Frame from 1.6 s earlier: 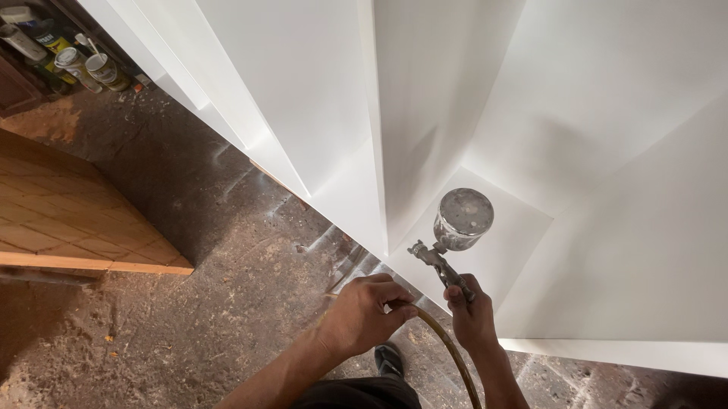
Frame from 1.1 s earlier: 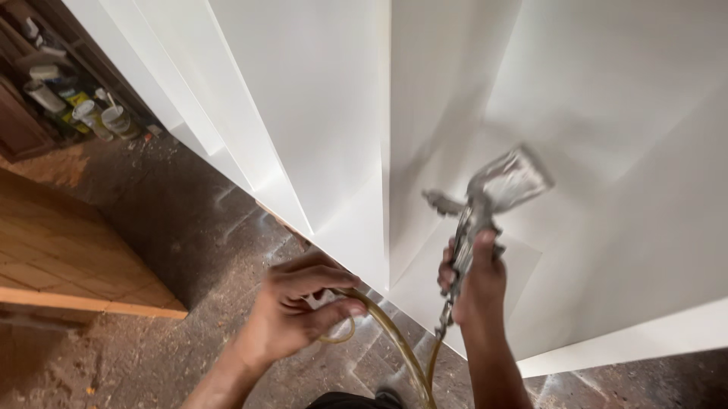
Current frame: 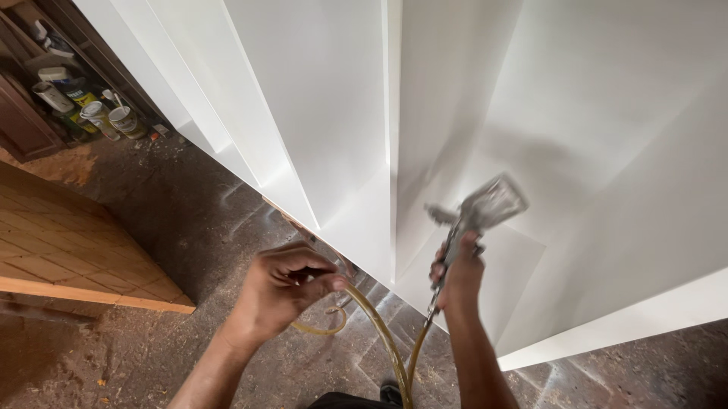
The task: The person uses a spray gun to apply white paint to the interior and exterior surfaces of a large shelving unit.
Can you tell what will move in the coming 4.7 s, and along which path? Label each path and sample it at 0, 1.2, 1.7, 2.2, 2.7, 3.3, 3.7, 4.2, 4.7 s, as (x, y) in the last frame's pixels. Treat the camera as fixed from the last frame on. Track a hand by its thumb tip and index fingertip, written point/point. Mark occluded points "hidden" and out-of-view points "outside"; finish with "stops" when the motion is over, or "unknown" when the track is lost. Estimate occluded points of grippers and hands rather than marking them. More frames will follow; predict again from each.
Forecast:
metal spray gun with paint cup: (469, 224) (463, 226) (527, 112) (450, 248) (590, 57) (468, 221) (537, 86) (498, 156) (508, 127)
yellow air hose: (383, 333) (406, 328) (388, 310) (401, 332) (413, 279) (414, 321) (415, 285) (422, 302) (424, 288)
left hand: (340, 280)/(338, 278) (368, 275)/(362, 275) (314, 238)/(313, 237) (374, 296)/(367, 296) (337, 221)/(334, 218) (382, 284)/(372, 285) (357, 235)/(354, 235) (383, 259)/(379, 263) (378, 252)/(373, 253)
right hand: (475, 232)/(447, 250) (476, 231)/(444, 246) (557, 139)/(486, 152) (452, 249)/(433, 267) (631, 79)/(542, 89) (473, 225)/(450, 242) (567, 107)/(502, 120) (512, 169)/(472, 183) (523, 139)/(480, 156)

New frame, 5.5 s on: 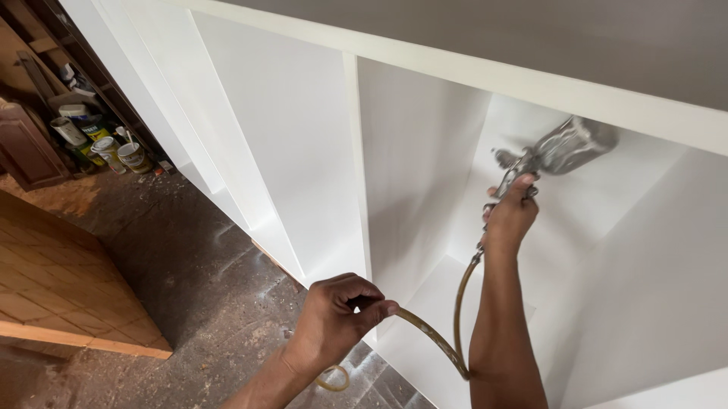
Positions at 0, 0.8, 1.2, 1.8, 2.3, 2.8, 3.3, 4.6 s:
metal spray gun with paint cup: (527, 166) (482, 201) (508, 167) (524, 123) (477, 183) (545, 127) (476, 173) (509, 136)
yellow air hose: (438, 339) (433, 370) (439, 359) (438, 324) (439, 348) (435, 320) (428, 337) (421, 318)
left hand: (396, 307)/(386, 307) (405, 335)/(393, 336) (400, 325)/(390, 323) (394, 296)/(384, 298) (411, 313)/(398, 310) (390, 300)/(383, 295) (396, 314)/(388, 303) (384, 302)/(375, 295)
right hand: (532, 171)/(501, 183) (502, 249)/(466, 228) (526, 196)/(488, 196) (532, 138)/(502, 157) (500, 221)/(463, 214) (550, 130)/(518, 154) (503, 222)/(462, 194) (524, 165)/(481, 156)

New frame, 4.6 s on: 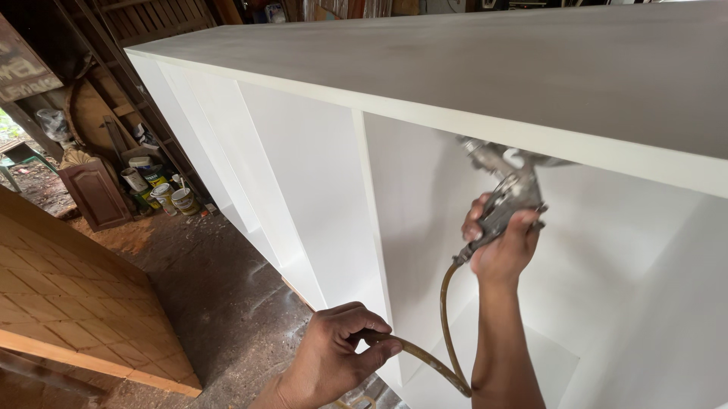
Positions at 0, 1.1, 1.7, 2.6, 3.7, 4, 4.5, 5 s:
metal spray gun with paint cup: (518, 182) (447, 302) (480, 289) (566, 133) (577, 92) (575, 90) (572, 86) (601, 87)
yellow air hose: (437, 365) outside (452, 407) (449, 351) (448, 314) (450, 310) (452, 305) (445, 302)
left hand: (399, 346)/(390, 339) (458, 376)/(460, 347) (463, 368)/(454, 306) (416, 329)/(393, 304) (410, 313)/(400, 299) (412, 310)/(403, 297) stops
right hand: (533, 209)/(492, 200) (448, 358)/(445, 337) (510, 358)/(475, 312) (588, 178)/(536, 168) (588, 111)/(543, 129) (582, 110)/(546, 129) (573, 100)/(543, 124) (598, 104)/(567, 120)

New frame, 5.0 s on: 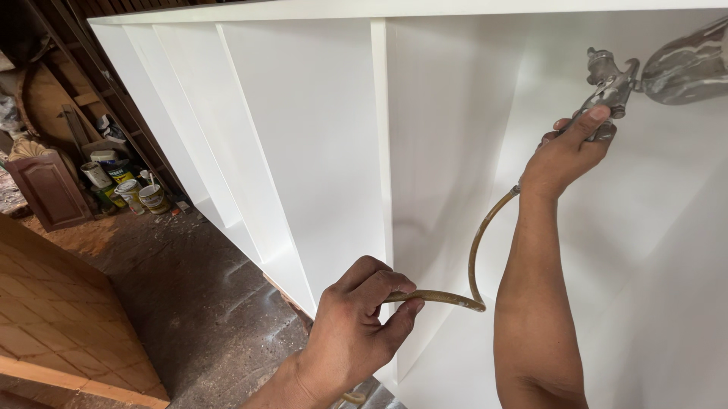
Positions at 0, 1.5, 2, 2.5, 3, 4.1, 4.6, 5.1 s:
metal spray gun with paint cup: (614, 89) (615, 112) (524, 276) (508, 302) (513, 302) (479, 382) (478, 365) outside
yellow air hose: (453, 299) (463, 322) outside outside outside outside outside outside
left hand: (416, 301)/(411, 289) (420, 319)/(411, 306) (426, 397)/(422, 387) outside outside/(420, 408) outside outside outside
right hand: (611, 106)/(575, 120) (632, 129)/(578, 141) (522, 285)/(510, 304) (505, 312)/(495, 327) (513, 312)/(501, 329) outside (475, 388)/(480, 399) outside

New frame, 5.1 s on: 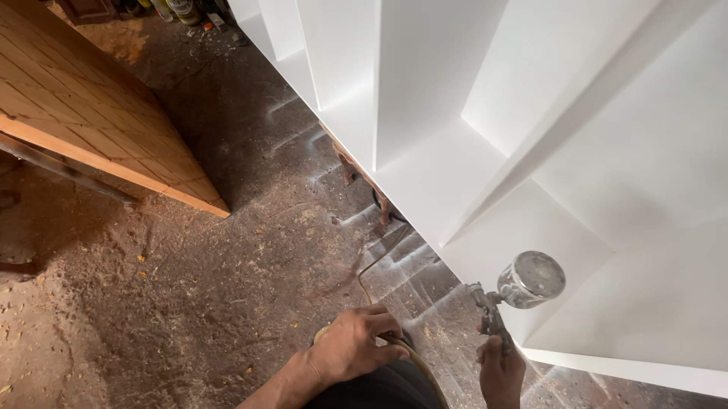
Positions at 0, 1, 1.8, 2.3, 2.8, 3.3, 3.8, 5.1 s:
metal spray gun with paint cup: (497, 302) (448, 144) (444, 154) (474, 137) (434, 151) (434, 144) (465, 128) (420, 153)
yellow air hose: (423, 366) (357, 195) (366, 173) (366, 153) (373, 166) (372, 162) (371, 148) (352, 166)
left hand: (405, 357)/(397, 338) (332, 186)/(325, 182) (348, 159)/(342, 154) (350, 149)/(344, 146) (359, 151)/(353, 149) (357, 148)/(353, 146) (357, 142)/(353, 138) (351, 131)/(352, 133)
right hand: (495, 331)/(482, 324) (440, 149)/(443, 166) (434, 165)/(431, 181) (474, 140)/(457, 150) (434, 159)/(419, 173) (431, 151)/(421, 166) (461, 130)/(449, 145) (415, 169)/(415, 188)

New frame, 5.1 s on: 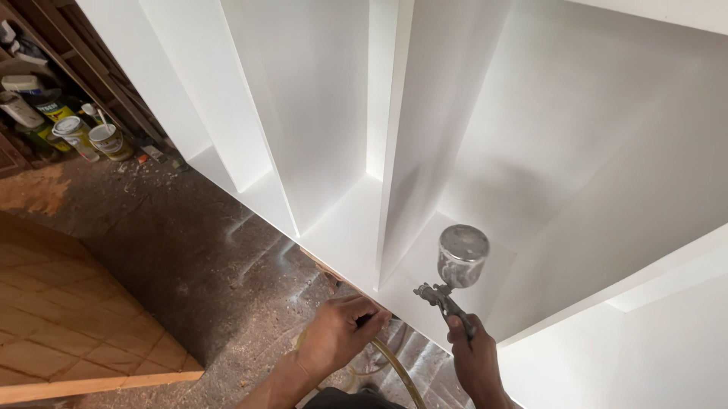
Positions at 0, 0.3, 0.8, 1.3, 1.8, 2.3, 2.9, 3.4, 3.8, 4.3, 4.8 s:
metal spray gun with paint cup: (448, 290) (529, 232) (487, 244) (580, 135) (466, 236) (485, 192) (467, 208) (484, 189) (587, 47) (534, 122) (406, 251)
yellow air hose: (399, 368) (388, 350) (405, 342) (409, 327) (408, 345) (406, 336) (408, 331) (404, 328) (419, 266) (420, 297) (422, 342)
left hand: (382, 317)/(382, 315) (365, 284)/(362, 299) (384, 260)/(375, 279) (367, 242)/(359, 261) (389, 283)/(376, 297) (375, 279)/(361, 297) (391, 283)/(375, 295) (378, 271)/(368, 289) (385, 217)/(367, 238) (391, 237)/(378, 253) (431, 310)/(445, 281)
right hand: (453, 317)/(454, 332) (548, 304)/(524, 268) (495, 274)/(478, 284) (596, 168)/(531, 170) (464, 246)/(449, 262) (488, 204)/(465, 220) (465, 218)/(452, 232) (486, 201)/(465, 217) (619, 54)/(549, 78) (549, 170)/(493, 152) (417, 300)/(411, 286)

